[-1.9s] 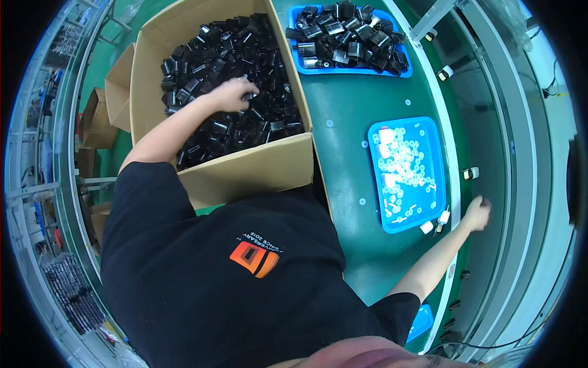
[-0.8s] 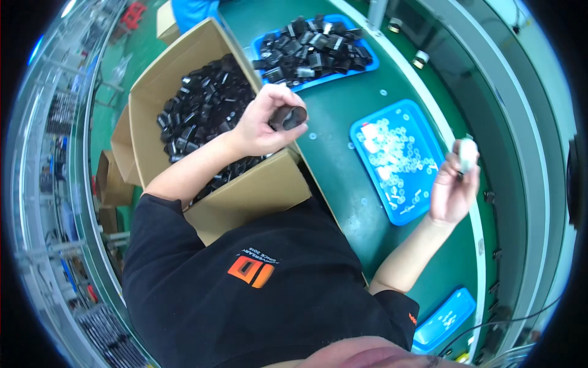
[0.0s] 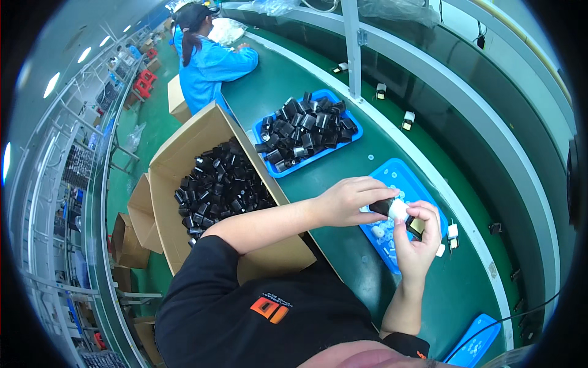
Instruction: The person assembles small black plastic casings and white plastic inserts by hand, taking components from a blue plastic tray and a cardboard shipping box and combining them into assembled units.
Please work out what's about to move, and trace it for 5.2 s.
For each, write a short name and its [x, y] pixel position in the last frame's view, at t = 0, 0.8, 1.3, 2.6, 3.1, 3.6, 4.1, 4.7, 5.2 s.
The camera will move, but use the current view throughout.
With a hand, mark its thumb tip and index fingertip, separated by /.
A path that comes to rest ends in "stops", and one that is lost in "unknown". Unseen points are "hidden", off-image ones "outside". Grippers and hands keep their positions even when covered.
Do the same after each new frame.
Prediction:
white insert with gold base: [405, 215] [419, 210] hidden hidden hidden hidden hidden hidden hidden
black plastic casing: [382, 206] [400, 205] [412, 223] [404, 201] [392, 181] [486, 192] [485, 236] stops
white insert with gold base: [408, 121] [408, 121] [408, 121] [408, 121] [408, 121] [408, 121] [465, 173] [446, 208] [416, 223]
black plastic casing: hidden hidden hidden hidden hidden hidden [265, 225] [350, 175] [387, 212]
left hand: [382, 220]/[398, 194] [398, 229]/[420, 193] [415, 245]/[424, 213] [404, 219]/[407, 176] [389, 198]/[390, 153] [254, 233]/[258, 218] [264, 232]/[264, 223] [348, 184]/[351, 158] [383, 222]/[406, 203]
right hand: [401, 221]/[410, 212] [413, 219]/[419, 200] [422, 222]/[415, 209] [402, 220]/[409, 187] [410, 196]/[422, 168] [475, 186]/[485, 178] [453, 168]/[465, 164] [441, 210]/[450, 195] [409, 227]/[418, 216]

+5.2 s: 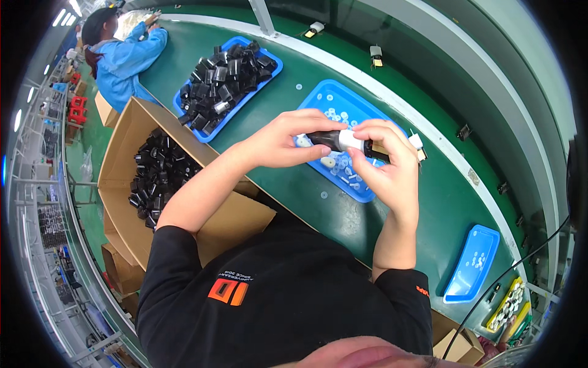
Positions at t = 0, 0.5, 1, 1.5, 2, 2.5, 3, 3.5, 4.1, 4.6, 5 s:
white insert with gold base: [356, 143] [357, 129] hidden hidden hidden hidden hidden hidden hidden hidden hidden
black plastic casing: [324, 140] [305, 123] [327, 130] [328, 145] [334, 146] [332, 146] [331, 147] [317, 144] [358, 131] [348, 118] [376, 120]
left hand: [324, 152]/[344, 124] [333, 138]/[339, 117] [355, 157]/[368, 112] [372, 165]/[382, 128] [374, 167]/[385, 126] [375, 168]/[387, 127] [375, 170]/[386, 127] [373, 169]/[384, 126] [352, 153]/[358, 101] [331, 128]/[325, 88] [341, 138]/[345, 82]
right hand: [356, 150]/[361, 134] [353, 137]/[361, 122] [371, 135]/[364, 117] [375, 147]/[365, 134] stops

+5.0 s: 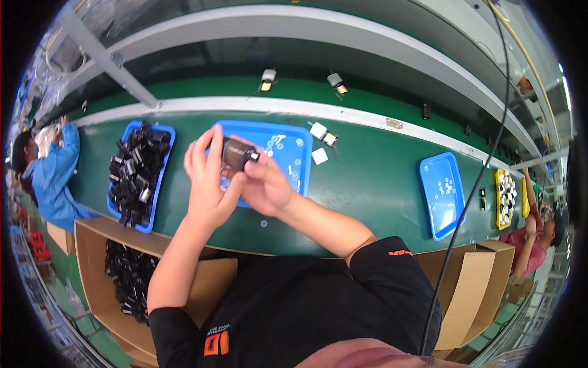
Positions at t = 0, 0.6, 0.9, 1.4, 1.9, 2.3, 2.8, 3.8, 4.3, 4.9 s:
black plastic casing: [239, 155] [199, 168] [211, 160] [318, 89] [375, 127] stops
white insert with gold base: [337, 84] [337, 84] [337, 84] [337, 84] [372, 85] [358, 80] [255, 161] [278, 130] [265, 136] [258, 137]
black plastic casing: hidden hidden hidden hidden hidden [191, 264] [154, 232] [214, 155] [122, 162] hidden
left hand: [242, 173]/[216, 126] [247, 165]/[222, 124] [242, 169]/[218, 131] [164, 222]/[160, 203] [203, 272]/[193, 263] [195, 270]/[190, 266] [166, 231]/[158, 214] [212, 169]/[209, 152] [120, 168]/[117, 158] [165, 277]/[161, 264]
right hand: [246, 164]/[230, 136] [257, 157]/[239, 134] [250, 166]/[235, 135] [331, 88]/[327, 77] [371, 83]/[377, 80] [368, 81]/[359, 76] [265, 163]/[264, 139] [286, 129]/[286, 115] [272, 133]/[272, 121] [265, 132]/[265, 123]

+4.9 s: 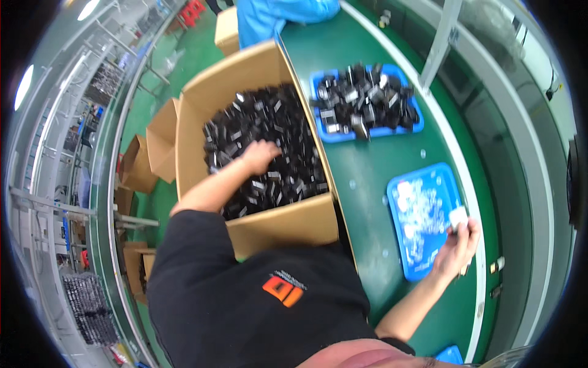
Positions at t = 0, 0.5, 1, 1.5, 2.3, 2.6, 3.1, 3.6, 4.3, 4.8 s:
white insert with gold base: [458, 220] [482, 257] [492, 285] [500, 265] [482, 255] hidden hidden hidden hidden hidden
black plastic casing: hidden [276, 140] [394, 148] [443, 200] [440, 221] [453, 234] [455, 255] [455, 260] [454, 244] [459, 225]
left hand: [266, 161]/[276, 153] [280, 146]/[271, 143] [400, 126]/[409, 129] [435, 209]/[445, 200] [433, 230]/[444, 214] [445, 244]/[473, 227] [449, 263]/[471, 247] [447, 271]/[471, 254] [444, 253]/[470, 239] [440, 240]/[467, 195]
right hand: [464, 224]/[469, 219] [460, 227]/[467, 220] [460, 230]/[467, 218] [456, 241]/[467, 234] [439, 234]/[451, 225] [451, 238]/[458, 229] [456, 248]/[456, 235] [461, 260]/[457, 241] [461, 254]/[466, 220] [441, 245]/[464, 205]

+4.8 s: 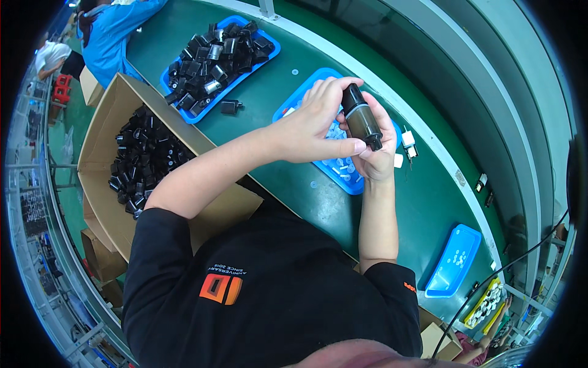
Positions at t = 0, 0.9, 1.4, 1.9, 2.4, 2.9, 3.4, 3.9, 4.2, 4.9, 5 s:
black plastic casing: [361, 118] [487, 147] [478, 204] stops
white insert with gold base: [481, 182] [481, 182] [485, 192] [496, 173] [467, 124] [478, 142] [375, 140] [374, 130] [371, 132] hidden hidden
black plastic casing: hidden hidden hidden [192, 172] [159, 150] [252, 115] [344, 120] [350, 123] [356, 136] [360, 148] [357, 150]
left hand: [353, 144]/[357, 82] [201, 118]/[197, 93] [208, 191]/[204, 176] [196, 179]/[198, 168] [165, 154]/[164, 143] [273, 131]/[278, 110] [329, 137]/[345, 101] [343, 136]/[349, 106] [342, 146]/[355, 115] [358, 151]/[382, 121] [355, 152]/[381, 110]
right hand: [357, 149]/[361, 93] [452, 134]/[457, 126] [483, 183]/[486, 191] [492, 171]/[490, 167] [449, 122]/[437, 91] [469, 139]/[474, 122] [373, 148]/[383, 131] [362, 136]/[373, 122] [356, 138]/[362, 120] [378, 149]/[369, 106] [365, 149]/[364, 103]

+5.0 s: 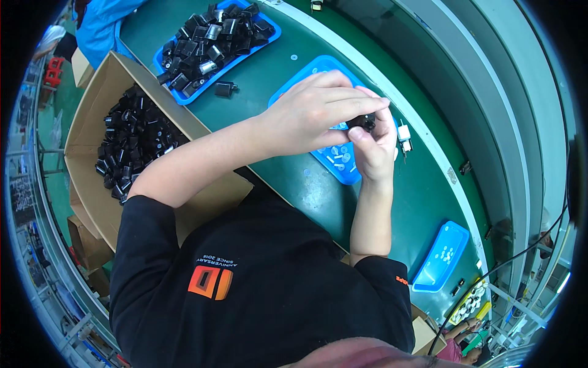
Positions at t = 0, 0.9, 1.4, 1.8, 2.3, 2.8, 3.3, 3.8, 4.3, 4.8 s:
black plastic casing: [362, 121] [182, 153] [448, 132] [467, 153] stops
white insert with gold base: [404, 137] [404, 137] [404, 137] [401, 131] [429, 114] [379, 127] [368, 123] hidden hidden hidden
black plastic casing: hidden hidden hidden [124, 143] [230, 104] [329, 117] [330, 116] [376, 140] [383, 146] [365, 128]
left hand: [350, 136]/[379, 94] [359, 115]/[340, 57] [140, 148]/[137, 138] [131, 145]/[127, 134] [255, 140]/[242, 84] [326, 133]/[347, 99] [326, 128]/[344, 99] [369, 161]/[395, 129] [375, 164]/[399, 132] [351, 144]/[382, 110]
right hand: [361, 133]/[361, 89] [376, 115]/[385, 80] [447, 126]/[452, 120] [397, 134]/[406, 130] [433, 124]/[440, 114] [361, 127]/[375, 114] [349, 126]/[360, 111] [381, 137]/[370, 117] [381, 142]/[371, 116] [369, 140]/[372, 89]

